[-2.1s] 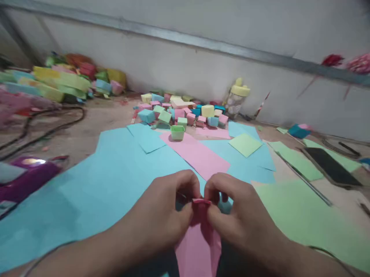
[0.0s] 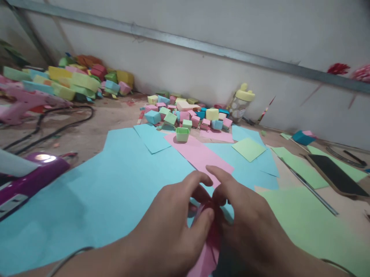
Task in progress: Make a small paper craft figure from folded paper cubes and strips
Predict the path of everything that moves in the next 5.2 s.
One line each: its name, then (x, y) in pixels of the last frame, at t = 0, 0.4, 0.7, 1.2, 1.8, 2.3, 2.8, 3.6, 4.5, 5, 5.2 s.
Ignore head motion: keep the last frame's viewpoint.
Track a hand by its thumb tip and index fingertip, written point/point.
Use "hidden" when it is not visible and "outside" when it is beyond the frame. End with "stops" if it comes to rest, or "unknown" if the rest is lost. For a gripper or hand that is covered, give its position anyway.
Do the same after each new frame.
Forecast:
folded pink paper: (209, 242) (200, 233) (207, 235) (209, 231) (208, 222) (210, 187) (200, 180) (201, 175) (201, 182) (202, 193) (202, 193)
left hand: (210, 207)/(215, 189) (201, 175)/(221, 203) (205, 181)/(228, 211) (213, 191)/(230, 208) (209, 188)/(220, 201) (215, 208)/(204, 168) unknown
right hand: (223, 205)/(209, 172) (223, 194)/(208, 189) (226, 199)/(214, 207) (220, 208)/(211, 206) (223, 200)/(211, 199) (211, 185)/(219, 189) (212, 189)/(216, 196) (213, 189)/(208, 189) (215, 185)/(209, 189) (212, 186)/(213, 193) (213, 187)/(217, 195)

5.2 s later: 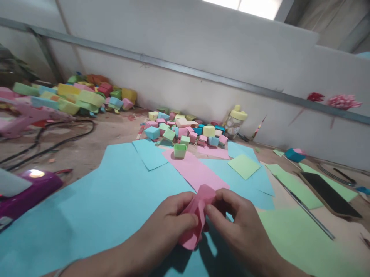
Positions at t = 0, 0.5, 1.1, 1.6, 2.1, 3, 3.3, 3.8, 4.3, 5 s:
folded pink paper: (198, 215) (196, 214) (198, 226) (207, 210) (211, 214) (205, 201) (206, 205) (207, 209) (207, 207) (208, 204)
left hand: (200, 223)/(207, 220) (201, 217)/(203, 218) (198, 225)/(203, 218) (211, 234)/(208, 211) (209, 251)/(212, 214) (205, 234)/(213, 217) (200, 234)/(207, 224) (202, 236)/(214, 220) (202, 234)/(213, 210) (198, 215)/(208, 204)
right hand: (209, 208)/(213, 217) (205, 226)/(205, 222) (216, 226)/(204, 221) (219, 215)/(213, 212) (214, 209)/(211, 208) (217, 211)/(204, 202) (218, 211)/(210, 214) (219, 208)/(210, 213) unknown

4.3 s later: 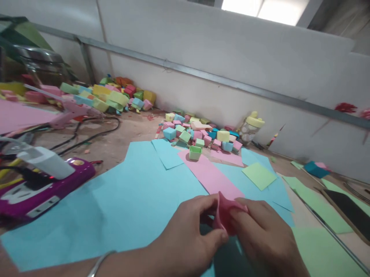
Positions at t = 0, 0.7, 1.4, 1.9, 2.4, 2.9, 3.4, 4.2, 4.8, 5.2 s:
folded pink paper: (227, 212) (227, 210) (228, 217) (225, 212) (221, 218) (225, 219) (225, 218) (222, 215) (232, 217) (231, 215)
left hand: (223, 239)/(234, 217) (217, 219)/(227, 210) (230, 256)/(236, 200) (222, 233)/(240, 219) (222, 228)/(237, 221) (222, 245)/(238, 231) (221, 240)/(239, 231) (225, 243)/(240, 221) (234, 229)/(242, 218) (235, 226)/(245, 219)

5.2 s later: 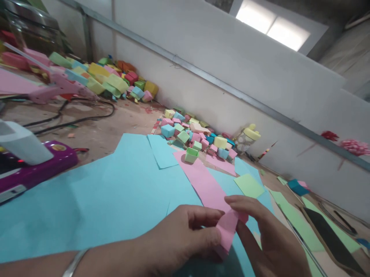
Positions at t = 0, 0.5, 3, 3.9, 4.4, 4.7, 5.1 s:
folded pink paper: (228, 229) (224, 222) (229, 240) (229, 255) (229, 253) (227, 245) (227, 242)
left hand: (234, 243)/(242, 236) (227, 232)/(228, 215) outside/(220, 249) (215, 250)/(225, 246) (221, 253)/(225, 233) (232, 250)/(228, 230) (232, 239)/(224, 224)
right hand: (240, 224)/(229, 214) (237, 221)/(230, 214) (235, 247)/(237, 251) (237, 242)/(226, 212) (240, 241)/(239, 199) (242, 235)/(238, 201) (240, 240)/(225, 218)

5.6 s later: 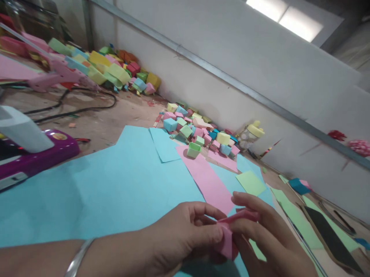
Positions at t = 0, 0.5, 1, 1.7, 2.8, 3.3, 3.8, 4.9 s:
folded pink paper: (228, 235) (231, 223) (232, 233) (232, 241) (228, 225) (228, 223) (229, 236) (216, 257)
left hand: (235, 238)/(225, 221) (238, 251)/(242, 237) (231, 245)/(243, 229) (228, 241)/(230, 235) (226, 214)/(221, 217) (229, 215)/(225, 217) (230, 231)/(231, 235) (213, 260)/(222, 270)
right hand: (238, 231)/(230, 230) (235, 231)/(222, 224) (240, 231)/(230, 225) (237, 244)/(229, 249) (260, 221)/(250, 206) (243, 230)/(239, 235) (238, 232)/(242, 233) (222, 254)/(228, 265)

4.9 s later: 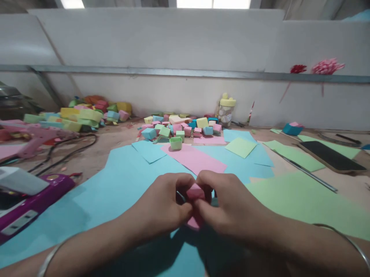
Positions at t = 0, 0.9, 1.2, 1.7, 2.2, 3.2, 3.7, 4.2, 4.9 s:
folded pink paper: (195, 202) (189, 194) (188, 191) (192, 195) (193, 202) (194, 205) (193, 200) (192, 191) (192, 189)
left hand: (194, 205)/(201, 207) (190, 191)/(194, 197) (189, 196)/(194, 198) (192, 195)/(195, 196) (191, 200)/(190, 198) (187, 191)/(188, 206) (184, 189)/(194, 190) (196, 195)/(200, 179) (189, 189)/(200, 175)
right hand: (202, 198)/(205, 202) (205, 191)/(196, 196) (200, 192)/(200, 190) (206, 192)/(206, 193) (207, 198)/(198, 200) (204, 198)/(199, 208) (204, 195)/(204, 206) (204, 191)/(207, 199) (203, 186)/(204, 198)

